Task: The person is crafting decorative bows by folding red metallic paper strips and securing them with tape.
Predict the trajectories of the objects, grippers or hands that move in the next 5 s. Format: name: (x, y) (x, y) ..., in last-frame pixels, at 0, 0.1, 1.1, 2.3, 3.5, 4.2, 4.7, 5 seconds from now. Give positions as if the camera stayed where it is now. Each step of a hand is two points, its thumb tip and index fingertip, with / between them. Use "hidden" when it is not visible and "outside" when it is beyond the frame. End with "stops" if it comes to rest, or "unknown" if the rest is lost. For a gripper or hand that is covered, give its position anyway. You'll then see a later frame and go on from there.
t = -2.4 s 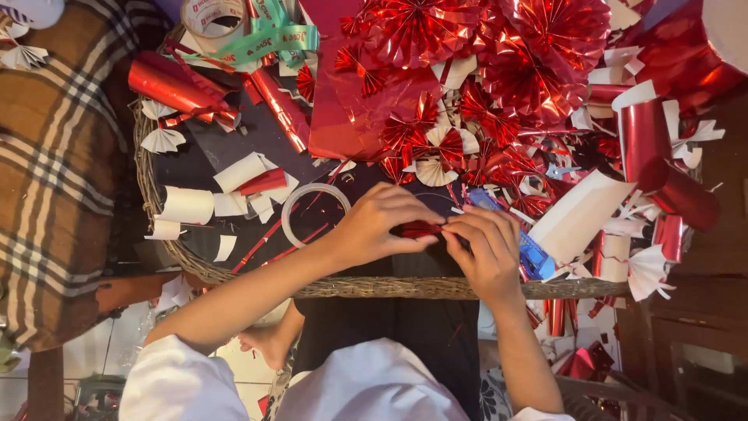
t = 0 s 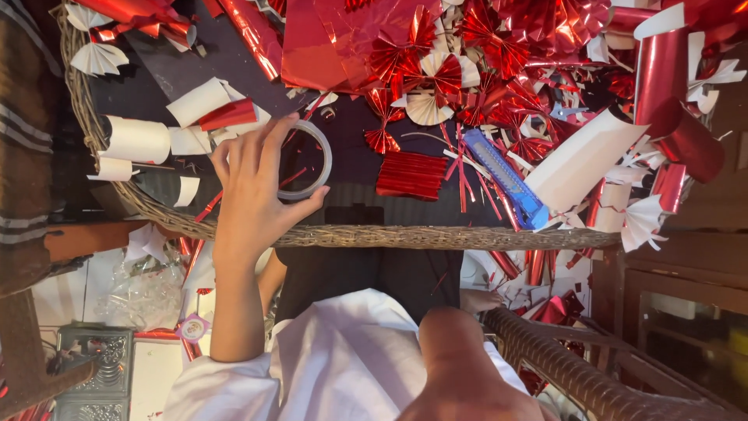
thin white tape roll: (292, 160) (290, 160) (369, 208) (397, 326) (379, 265) (368, 317) (374, 327) (361, 326)
blue utility knife: (506, 179) (506, 179) (506, 179) (506, 179) (527, 174) (461, 278) (449, 282) (471, 283)
small piece of white tape: hidden hidden hidden hidden hidden (409, 233) (420, 245) (408, 195)
left hand: (326, 189)/(294, 121) (330, 196)/(284, 114) (385, 250)/(374, 165) (413, 337)/(438, 224) (394, 272)/(400, 149) (365, 304)/(426, 183) (377, 312)/(442, 203) (359, 332)/(409, 196)

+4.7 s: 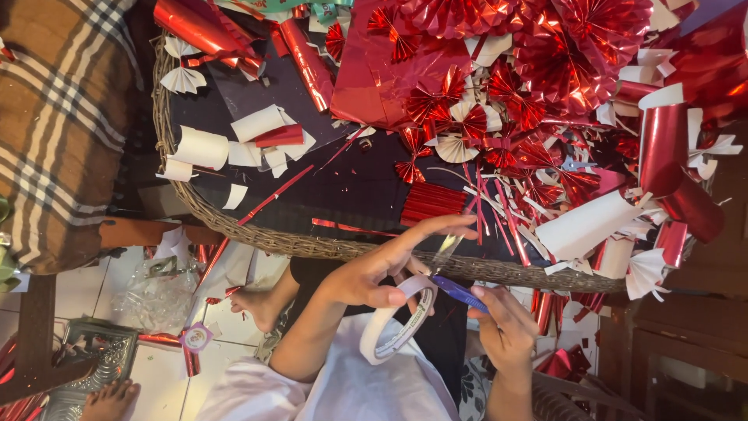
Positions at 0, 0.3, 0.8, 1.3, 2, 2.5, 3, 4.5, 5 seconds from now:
pleated red foil paper bow: (431, 205) (431, 205) (431, 205) (439, 209) (449, 226) (457, 238) (423, 236) (426, 271) (436, 279)
thin white tape roll: (397, 319) (386, 317) (320, 177) stops
blue utility knife: (463, 295) (484, 294) (533, 251) (517, 218) (530, 223) stops
small piece of white tape: (445, 249) (440, 205) (388, 121) (471, 139) (469, 184) (477, 195) (418, 237) (423, 274) hidden
left hand: (407, 297)/(465, 219) (390, 312)/(438, 209) (387, 232)/(386, 121) (420, 224)/(469, 144) (431, 229)/(468, 178) (437, 235)/(475, 211) (415, 244)/(426, 236) (422, 276)/(434, 261) (428, 287)/(437, 263)
right hand: (479, 301)/(479, 291) (479, 308)/(486, 285) (521, 276)/(537, 243) (508, 234)/(536, 216) (495, 214)/(489, 194) (467, 222)/(467, 210) (472, 278)/(468, 265) (437, 287)/(431, 281) (438, 285)/(433, 281)

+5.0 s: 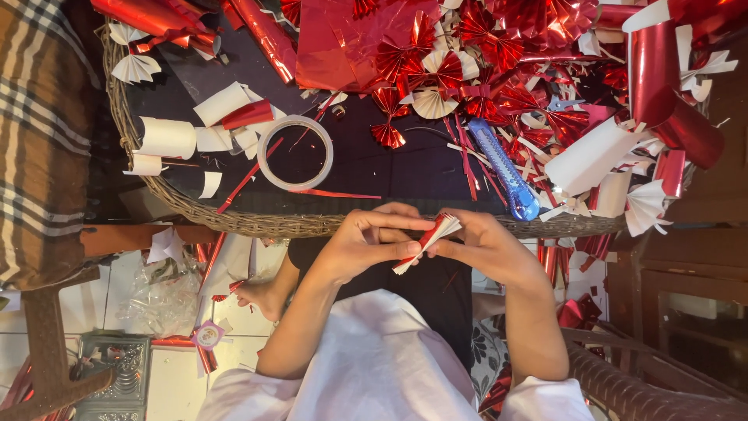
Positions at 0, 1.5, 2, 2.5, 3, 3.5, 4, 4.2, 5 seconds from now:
pleated red foil paper bow: (425, 242) (432, 237) (431, 240) (429, 237) (424, 235) (423, 254) (434, 257) (436, 257) (440, 244)
left hand: (418, 250)/(424, 225) (430, 243)/(431, 228) (429, 251)/(422, 238) (433, 242)/(427, 221) (419, 243)/(414, 231) (416, 250)/(417, 245) (425, 256)/(421, 229) (427, 258)/(419, 226) (436, 254)/(416, 228)
right hand: (429, 248)/(423, 245) (443, 242)/(450, 222) (438, 248)/(456, 227) (445, 240)/(459, 221) (437, 253)/(441, 243) (436, 260)/(438, 256) (436, 257)/(432, 248) (437, 257)/(434, 252) (436, 259)/(445, 247)

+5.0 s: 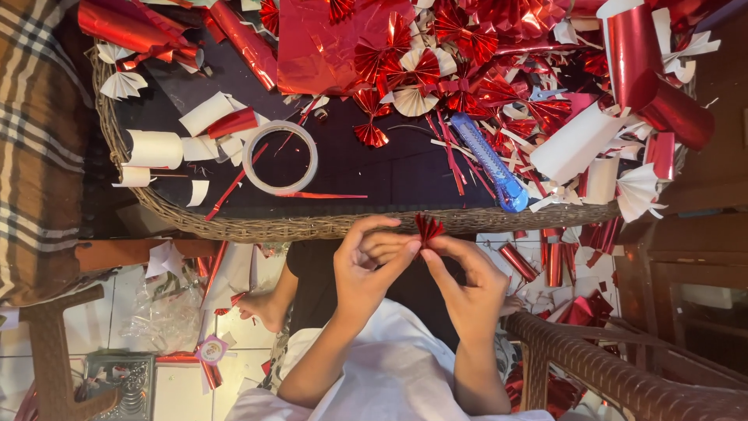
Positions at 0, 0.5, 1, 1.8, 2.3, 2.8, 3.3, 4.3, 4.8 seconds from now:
pleated red foil paper bow: (427, 237) (434, 224) (443, 229) (441, 225) (415, 222) (414, 232) (413, 235) (398, 242) (393, 208)
left hand: (422, 248)/(401, 223) (421, 234)/(407, 202) (418, 231)/(399, 193) (426, 240)/(386, 187) (415, 239)/(373, 186) (409, 255)/(370, 184) (399, 248)/(378, 188) (411, 252)/(378, 188) (382, 215)/(378, 211)
right hand: (424, 253)/(431, 241) (426, 239)/(435, 228) (445, 231)/(443, 232) (446, 229)/(448, 235) (421, 230)/(421, 222) (415, 245)/(424, 229) (412, 247)/(426, 235) (420, 237)/(414, 252) (413, 227)/(419, 223)

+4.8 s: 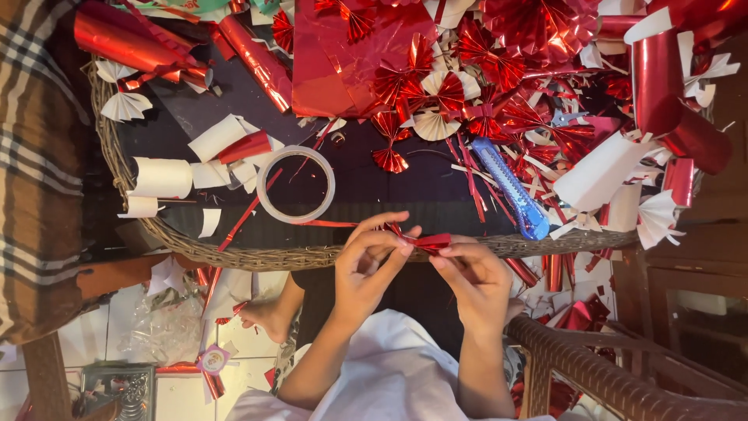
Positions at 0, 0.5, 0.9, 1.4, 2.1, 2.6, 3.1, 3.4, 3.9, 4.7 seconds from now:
pleated red foil paper bow: (418, 241) (408, 211) (414, 207) (415, 214) (454, 106) (350, 124) stops
curled white-backed foil paper piece: (161, 178) (161, 178) (161, 178) (161, 178) (161, 178) (161, 178) (155, 177) (159, 174) (425, 245) (422, 212)
left hand: (410, 250)/(406, 247) (392, 210)/(407, 197) (406, 218)/(413, 185) (414, 233)/(422, 190) (306, 239)/(323, 235) (204, 148)/(216, 136) (129, 172)/(117, 151) (132, 175)/(127, 163) (421, 232)/(403, 225) (458, 242)/(439, 199)
right hand: (438, 258)/(444, 254) (430, 230)/(433, 204) (426, 227)/(437, 185) (418, 238)/(436, 180) (476, 150)/(522, 81) (409, 185)/(398, 180) (406, 189)/(394, 186) (407, 192)/(398, 190) (432, 233)/(439, 234) (496, 201)/(517, 186)

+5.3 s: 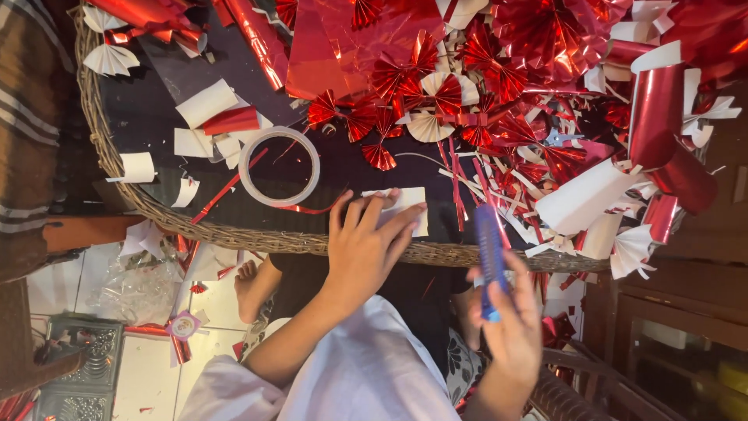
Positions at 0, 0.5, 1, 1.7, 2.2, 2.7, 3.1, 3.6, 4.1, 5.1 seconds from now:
blue utility knife: (490, 262) (474, 261) (451, 222) (458, 249) (446, 253) (440, 241) (437, 232) (439, 227) (441, 233) (469, 298)
left hand: (410, 219)/(420, 205) (408, 217)/(417, 192) (411, 216)/(412, 189) (418, 212)/(413, 185) (419, 213)/(414, 180) (417, 216)/(414, 178) (417, 216)/(417, 177) (418, 218)/(417, 176) (418, 217)/(417, 177) (414, 220)/(418, 183)
right hand: (493, 289)/(499, 253) (471, 291)/(484, 262) (451, 251)/(457, 245) (455, 278)/(471, 241) (444, 274)/(451, 247) (438, 265)/(443, 235) (436, 265)/(443, 229) (437, 272)/(442, 235) (440, 281)/(446, 244) (471, 323)/(477, 283)

